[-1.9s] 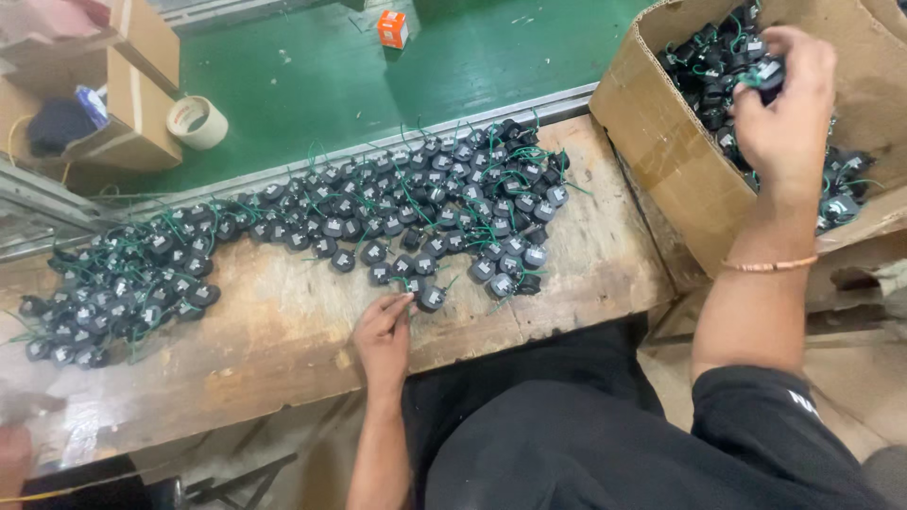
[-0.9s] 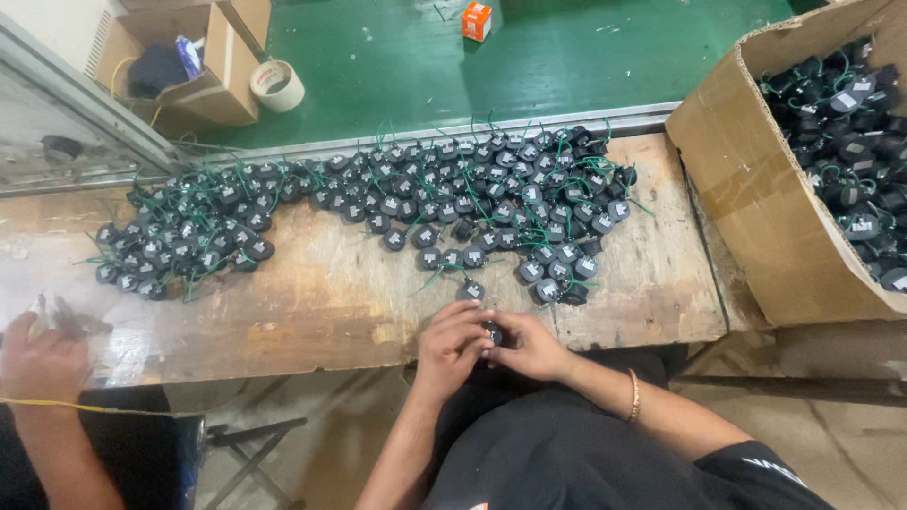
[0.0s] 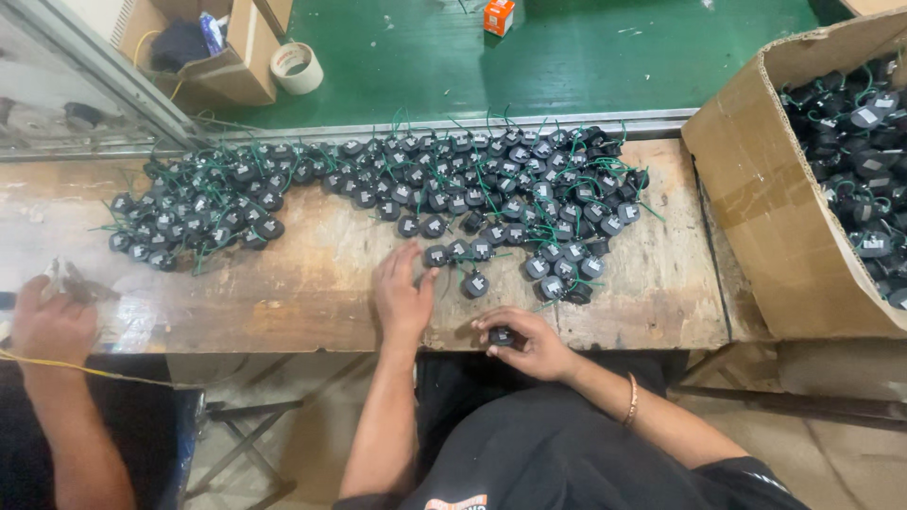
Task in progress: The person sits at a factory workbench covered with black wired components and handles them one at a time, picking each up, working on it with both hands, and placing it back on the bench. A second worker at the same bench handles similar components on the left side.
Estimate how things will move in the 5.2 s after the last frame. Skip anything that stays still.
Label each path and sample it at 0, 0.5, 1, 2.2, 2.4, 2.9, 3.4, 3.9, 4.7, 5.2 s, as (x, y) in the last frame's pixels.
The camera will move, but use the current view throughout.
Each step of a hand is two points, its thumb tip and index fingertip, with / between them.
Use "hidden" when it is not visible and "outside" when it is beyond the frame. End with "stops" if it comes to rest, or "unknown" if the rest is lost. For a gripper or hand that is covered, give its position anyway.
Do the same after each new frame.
black round component with green wire: (435, 256) (446, 297) hidden hidden hidden hidden hidden hidden hidden hidden
pile of black wired components: (198, 210) (198, 210) (198, 210) (224, 212) (262, 229) (427, 254) (438, 251) stops
black round component with green wire: hidden hidden hidden hidden (173, 207) (173, 207) (173, 207) (173, 207) (197, 177) hidden
cluster of black wired components: hidden hidden hidden (226, 166) (226, 166) (226, 166) (226, 166) (226, 166) (262, 170) (319, 196)
left hand: (434, 269)/(423, 252) (448, 293)/(447, 283) (499, 332)/(495, 324) (247, 197)/(197, 177) (297, 219)/(243, 189) (444, 244)/(398, 205) (401, 245)/(378, 216) (142, 163)/(87, 170) (231, 155)/(195, 149) (323, 206)/(296, 173)
right hand: (492, 349)/(480, 327) (495, 339)/(492, 291) (498, 347)/(495, 328) (496, 347)/(481, 338) (491, 351)/(480, 341) (462, 355)/(448, 350) (473, 354)/(459, 347) (474, 360)/(458, 353) (468, 357)/(452, 352) (468, 356)/(454, 349)

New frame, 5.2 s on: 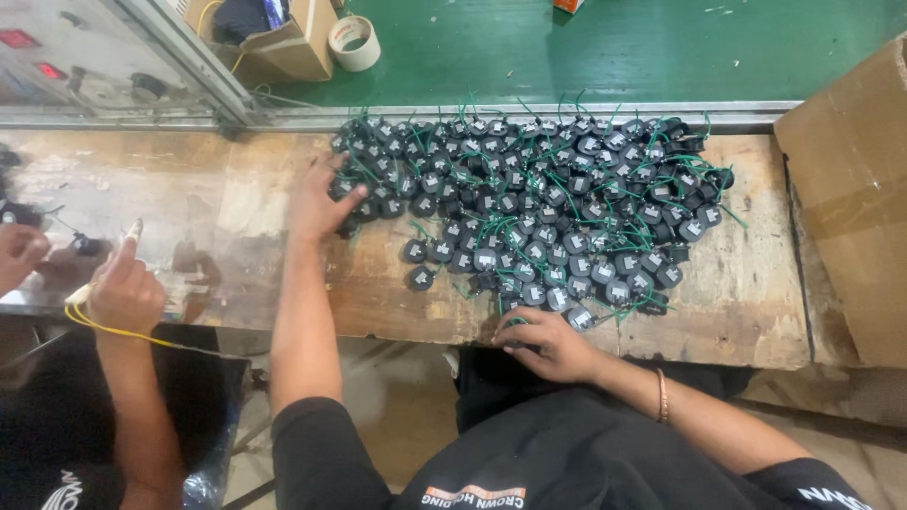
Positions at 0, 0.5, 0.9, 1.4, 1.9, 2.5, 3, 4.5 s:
black round component with green wire: hidden hidden hidden hidden hidden hidden (519, 325) (546, 347)
cluster of black wired components: (368, 177) (388, 192) stops
black round component with green wire: (230, 129) (230, 129) (230, 130) (288, 156) (342, 180) (313, 225) (471, 321) hidden
black round component with green wire: hidden hidden hidden hidden hidden (360, 284) (360, 284) (355, 254)
left hand: (371, 187)/(346, 152) (357, 188)/(333, 164) (262, 123)/(181, 98) (286, 124)/(220, 99) (368, 163)/(347, 142) (319, 199)/(314, 190) (465, 305)/(464, 302) (364, 271)/(366, 252)
right hand: (510, 350)/(497, 342) (515, 349)/(504, 342) (519, 351)/(507, 343) (506, 351)/(495, 343) (497, 354)/(488, 347) (493, 354)/(483, 346) (511, 359)/(499, 316) (518, 370)/(521, 352)

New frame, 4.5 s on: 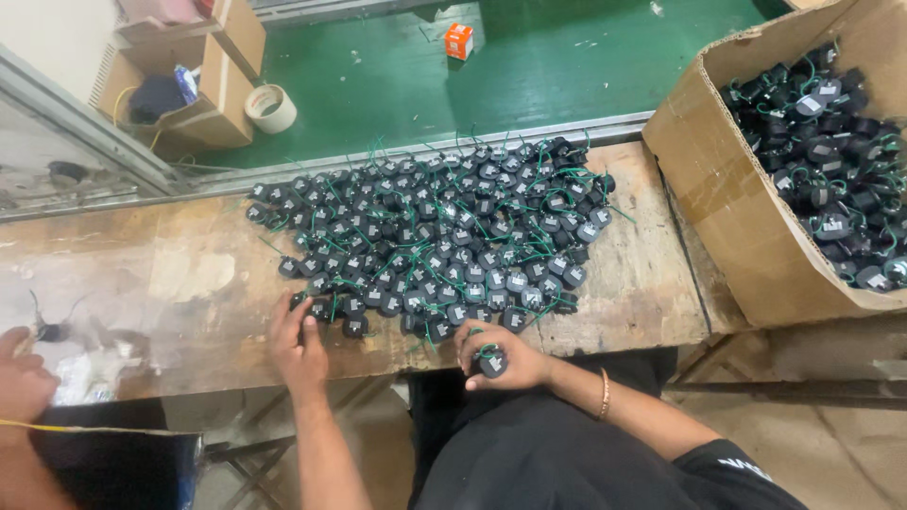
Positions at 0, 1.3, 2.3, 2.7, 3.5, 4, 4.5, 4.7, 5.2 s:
black round component with green wire: (492, 363) (494, 351) (506, 336) (508, 330) (514, 329) (516, 334) (521, 328) (518, 335) (518, 355)
black round component with green wire: hidden hidden (483, 340) (485, 327) (493, 324) (495, 332) (501, 323) (496, 334) (492, 355)
black round component with green wire: (300, 303) (474, 347) (477, 357) (480, 351) hidden hidden hidden hidden hidden
black round component with green wire: hidden (289, 317) (301, 320) (309, 334) (480, 348) (484, 359) (489, 350) (486, 361) (480, 377)
left hand: (311, 318)/(310, 300) (473, 334)/(481, 324) (305, 324)/(296, 297) (310, 331)/(303, 320) (477, 357)/(463, 346) (487, 360)/(464, 351) (490, 358)/(476, 350) (482, 349)/(462, 350) (303, 319)/(290, 311)
right hand: (468, 390)/(469, 372) (472, 377)/(467, 340) (494, 355)/(467, 344) (497, 347)/(470, 326) (493, 348)/(478, 321) (499, 357)/(480, 335) (507, 345)/(483, 324) (500, 358)/(484, 335) (489, 384)/(477, 363)

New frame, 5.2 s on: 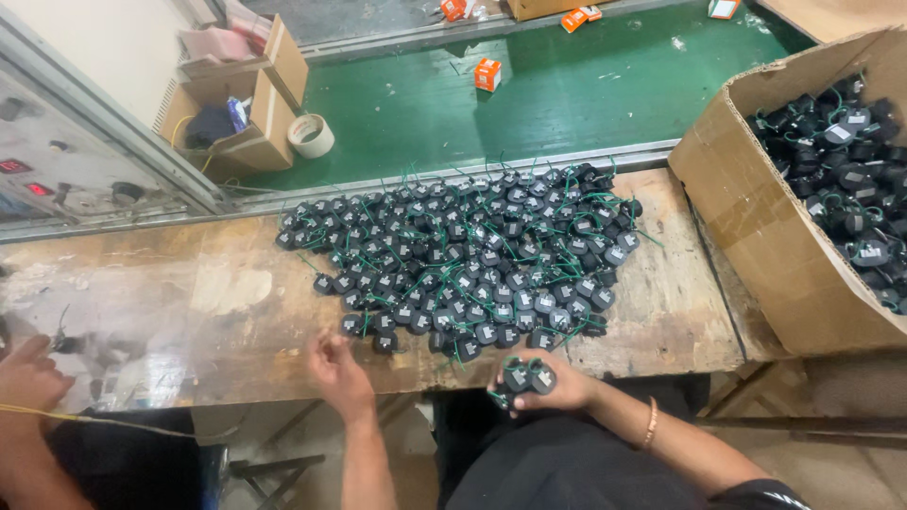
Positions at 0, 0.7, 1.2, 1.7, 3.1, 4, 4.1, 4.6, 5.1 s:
black round component with green wire: (351, 324) (351, 324) (351, 324) (351, 324) (351, 324) (345, 351) (350, 351) hidden hidden
left hand: (331, 336)/(318, 327) (357, 334)/(339, 328) (352, 360)/(347, 359) (341, 357)/(339, 355) (477, 374)/(454, 363) (356, 336)/(343, 321) (338, 342)/(326, 331) (499, 360)/(502, 351) (497, 371)/(484, 374)
right hand: (513, 407)/(501, 385) (819, 211)/(836, 185) (585, 336)/(583, 326) (501, 384)/(493, 376) (494, 396)/(490, 371) (496, 387)/(478, 364) (494, 388)/(476, 362) (497, 385)/(489, 358) (494, 397)/(487, 366)

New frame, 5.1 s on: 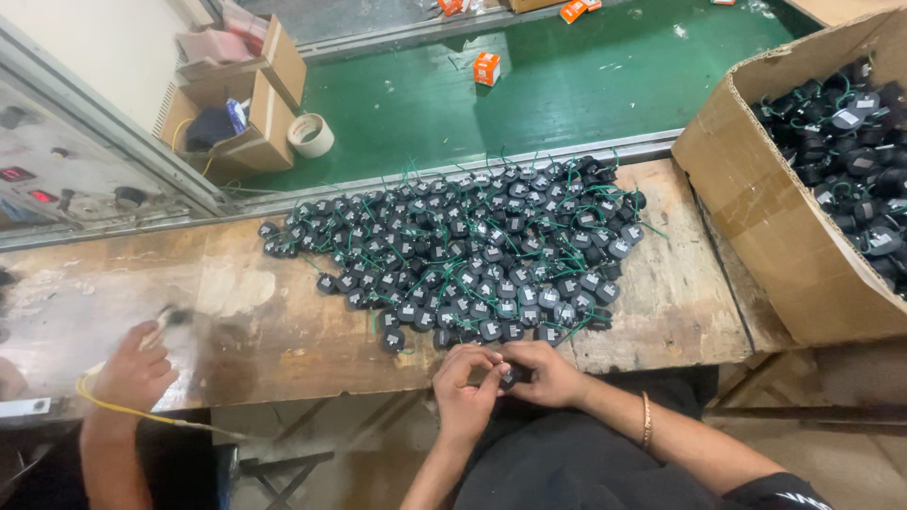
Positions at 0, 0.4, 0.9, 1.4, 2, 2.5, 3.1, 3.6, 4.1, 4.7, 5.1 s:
black round component with green wire: (514, 374) (510, 375) (517, 373) (515, 370) (512, 369) (515, 377) (525, 382) (527, 377) (533, 370) stops
black round component with green wire: (393, 340) (393, 340) (393, 340) (393, 340) (393, 340) (393, 340) (399, 346) (401, 357) (511, 366) (504, 381) (503, 370)
left hand: (503, 367)/(490, 370) (324, 351)/(304, 337) (386, 339)/(374, 315) (325, 318)/(318, 309) (490, 358)/(506, 338) (508, 375)/(502, 366) (407, 358)/(392, 336) (403, 372)/(405, 357) (428, 360)/(424, 354) (492, 361)/(497, 347) (493, 372)/(486, 365)
right hand: (500, 393)/(493, 362) (501, 392)/(487, 367) (504, 389)/(497, 380) (503, 391)/(492, 372) (511, 394)/(495, 352) (501, 401)/(495, 369) (503, 411)/(510, 389) (502, 407)/(508, 386) (505, 398)/(490, 364) (515, 403)/(499, 365) (508, 394)/(497, 360)

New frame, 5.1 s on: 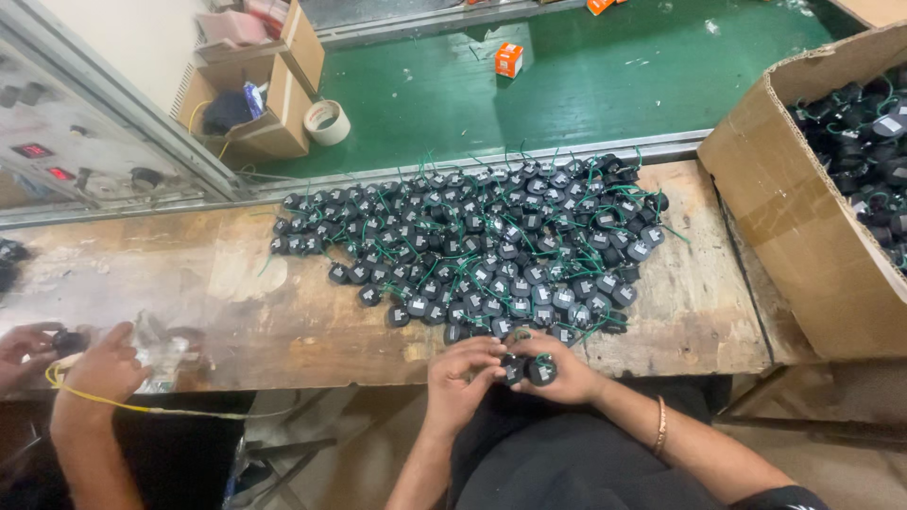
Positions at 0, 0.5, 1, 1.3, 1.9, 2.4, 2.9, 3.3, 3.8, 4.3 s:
black round component with green wire: (540, 370) (538, 376) (549, 345) (540, 355) (540, 355) (542, 354) (542, 352) (552, 352) (551, 351) (552, 362)
black round component with green wire: (512, 368) (511, 376) (519, 348) (512, 355) (511, 355) (515, 351) (514, 345) (528, 340) (525, 342) (526, 355)
black round component with green wire: (398, 316) (398, 316) (394, 317) (391, 319) (388, 333) (396, 336) (427, 346) (514, 363) (511, 370) (512, 383)
left hand: (501, 369)/(495, 362) (503, 372)/(493, 366) (395, 322)/(377, 306) (401, 320)/(388, 299) (404, 320)/(394, 321) (411, 320)/(406, 315) (410, 338)/(407, 331) (511, 341)/(506, 331) (503, 382)/(500, 368) (486, 362)/(469, 354)
right hand: (515, 392)/(505, 357) (511, 396)/(506, 371) (529, 366)/(508, 344) (520, 377)/(499, 351) (521, 377)/(497, 352) (525, 374)/(503, 346) (525, 371)/(503, 341) (528, 370)/(515, 323) (525, 370)/(513, 327) (525, 384)/(511, 356)

